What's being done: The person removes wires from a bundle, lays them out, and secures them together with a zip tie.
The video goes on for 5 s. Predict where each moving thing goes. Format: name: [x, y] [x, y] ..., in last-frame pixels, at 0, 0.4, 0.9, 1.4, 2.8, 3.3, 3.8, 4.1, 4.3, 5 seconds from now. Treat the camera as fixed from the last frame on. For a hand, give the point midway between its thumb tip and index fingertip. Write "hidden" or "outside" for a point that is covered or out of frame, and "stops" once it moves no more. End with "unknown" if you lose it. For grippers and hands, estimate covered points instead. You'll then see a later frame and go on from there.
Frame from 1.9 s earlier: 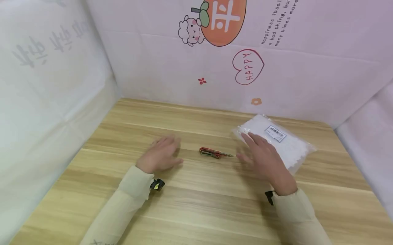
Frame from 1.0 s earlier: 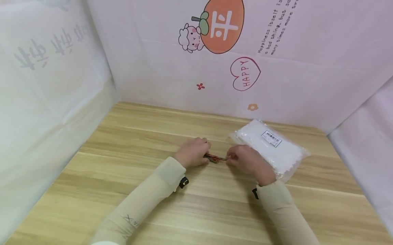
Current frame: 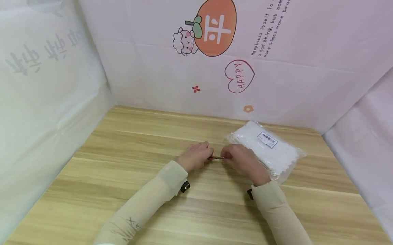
bundle of colored wires: [214, 158] [214, 155] [210, 158] [208, 160] [194, 161] [184, 159] [183, 159] [179, 160] [177, 160] [171, 158]
left hand: [212, 160] [210, 159] [210, 162] [208, 164] [194, 165] [185, 165] [184, 166] [180, 166] [177, 167] [171, 164]
right hand: [226, 160] [223, 159] [218, 160] [213, 161] [221, 164] [238, 163] [241, 162] [246, 160] [248, 160] [255, 161]

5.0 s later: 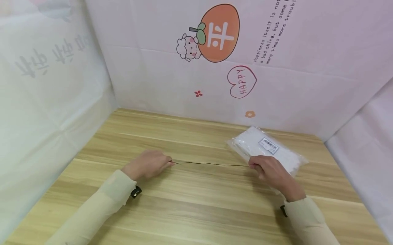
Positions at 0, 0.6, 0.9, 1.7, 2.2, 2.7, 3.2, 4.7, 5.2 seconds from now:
black wire: [209, 163] [210, 163] [210, 163] [210, 163] [206, 167] [200, 167] [198, 159] [202, 160] [202, 160]
left hand: [172, 167] [171, 167] [170, 166] [168, 167] [165, 165] [161, 164] [161, 165] [198, 171] [206, 173]
right hand: [256, 167] [256, 167] [257, 168] [258, 167] [257, 167] [246, 166] [241, 166] [216, 168] [213, 169]

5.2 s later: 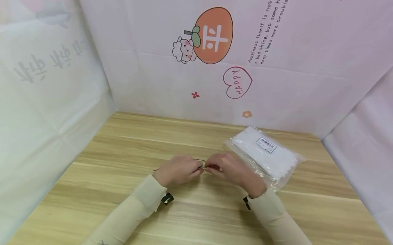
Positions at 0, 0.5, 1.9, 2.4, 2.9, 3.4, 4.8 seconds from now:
left hand: [203, 172] [202, 175] [188, 173] [181, 173] [179, 171] [172, 170] [158, 170]
right hand: [209, 169] [216, 169] [221, 174] [237, 170] [243, 171] [248, 170] [254, 171]

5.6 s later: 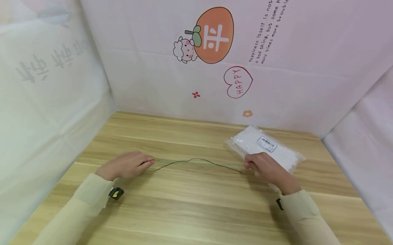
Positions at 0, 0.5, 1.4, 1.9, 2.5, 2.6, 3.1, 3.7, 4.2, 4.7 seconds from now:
left hand: [159, 162] [155, 163] [157, 165] [155, 163] [154, 164] [153, 162] [168, 163] [192, 166] [207, 167] [201, 171]
right hand: [251, 166] [245, 165] [241, 169] [240, 171] [238, 172] [236, 172] [224, 170] [210, 169] [206, 167] [216, 165]

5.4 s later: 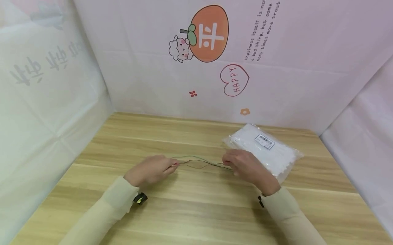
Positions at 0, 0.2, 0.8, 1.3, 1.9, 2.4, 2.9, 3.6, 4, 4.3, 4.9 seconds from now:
left hand: [181, 168] [180, 171] [174, 165] [162, 165] [154, 170] [147, 165] [147, 166] [161, 168] [170, 166] [181, 166] [199, 167]
right hand: [229, 163] [230, 163] [244, 163] [250, 165] [256, 165] [251, 167] [245, 169] [236, 168] [227, 167] [219, 166] [203, 167]

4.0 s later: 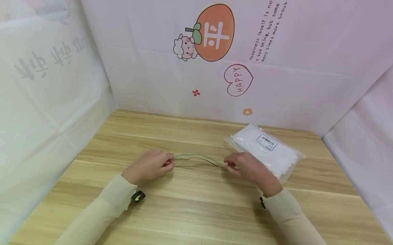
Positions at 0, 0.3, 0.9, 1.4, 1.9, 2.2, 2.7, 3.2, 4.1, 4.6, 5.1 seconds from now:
left hand: [173, 165] [184, 165] [202, 166] [199, 168] [201, 169] [194, 168] [193, 167] [179, 163] [167, 167] stops
right hand: [230, 167] [222, 165] [206, 166] [213, 167] [212, 166] [214, 164] [227, 162] [239, 160] [247, 161] [251, 164] [253, 165]

